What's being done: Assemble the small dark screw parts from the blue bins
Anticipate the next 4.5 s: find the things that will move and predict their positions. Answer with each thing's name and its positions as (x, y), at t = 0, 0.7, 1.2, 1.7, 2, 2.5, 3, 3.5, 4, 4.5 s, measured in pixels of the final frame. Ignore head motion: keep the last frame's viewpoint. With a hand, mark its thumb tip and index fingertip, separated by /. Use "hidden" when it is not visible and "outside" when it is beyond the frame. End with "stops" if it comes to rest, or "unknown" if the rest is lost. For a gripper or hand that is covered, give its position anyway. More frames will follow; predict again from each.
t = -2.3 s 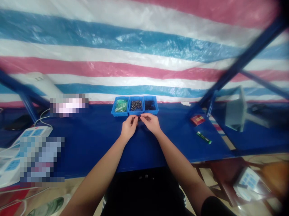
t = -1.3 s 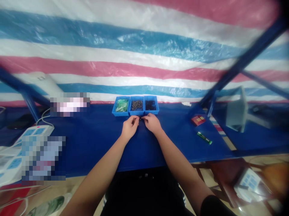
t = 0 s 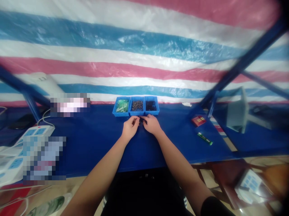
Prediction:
small black screw: hidden hidden hidden hidden hidden hidden (147, 119) (144, 121) (140, 117) (140, 118)
right hand: (144, 121)/(141, 117) (144, 121)/(142, 117) (145, 120)/(144, 118) (148, 119)/(145, 118) (148, 119)/(147, 120) (150, 119)/(147, 116) (149, 119)/(147, 117) (145, 122)/(144, 122) (143, 119)/(141, 118) (142, 119)/(142, 118)

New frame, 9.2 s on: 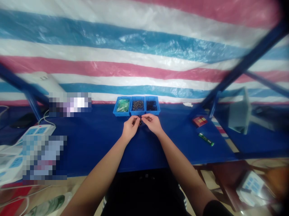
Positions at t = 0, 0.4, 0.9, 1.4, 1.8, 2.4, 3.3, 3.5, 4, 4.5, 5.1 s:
small black screw: (140, 118) (140, 118) (140, 118) (141, 118) (143, 117) (153, 110) hidden hidden hidden hidden hidden
right hand: (143, 119)/(142, 117) (143, 119)/(142, 117) (143, 119)/(142, 118) (142, 120)/(142, 120) (144, 118)/(143, 118) (154, 111)/(153, 110) (142, 122)/(140, 120) (143, 119)/(142, 119) (144, 118)/(143, 116) (143, 118)/(142, 118) (142, 120)/(141, 116)

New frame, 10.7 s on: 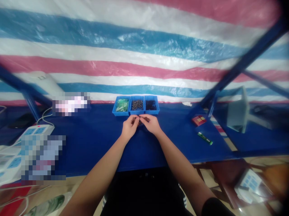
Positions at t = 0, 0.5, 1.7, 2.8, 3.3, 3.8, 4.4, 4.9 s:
right hand: (141, 119)/(139, 116) (140, 120)/(139, 116) (145, 116)/(147, 106) (142, 120)/(140, 117) (143, 121)/(142, 118) (144, 120)/(145, 120) (143, 118)/(142, 119) (143, 117)/(142, 119)

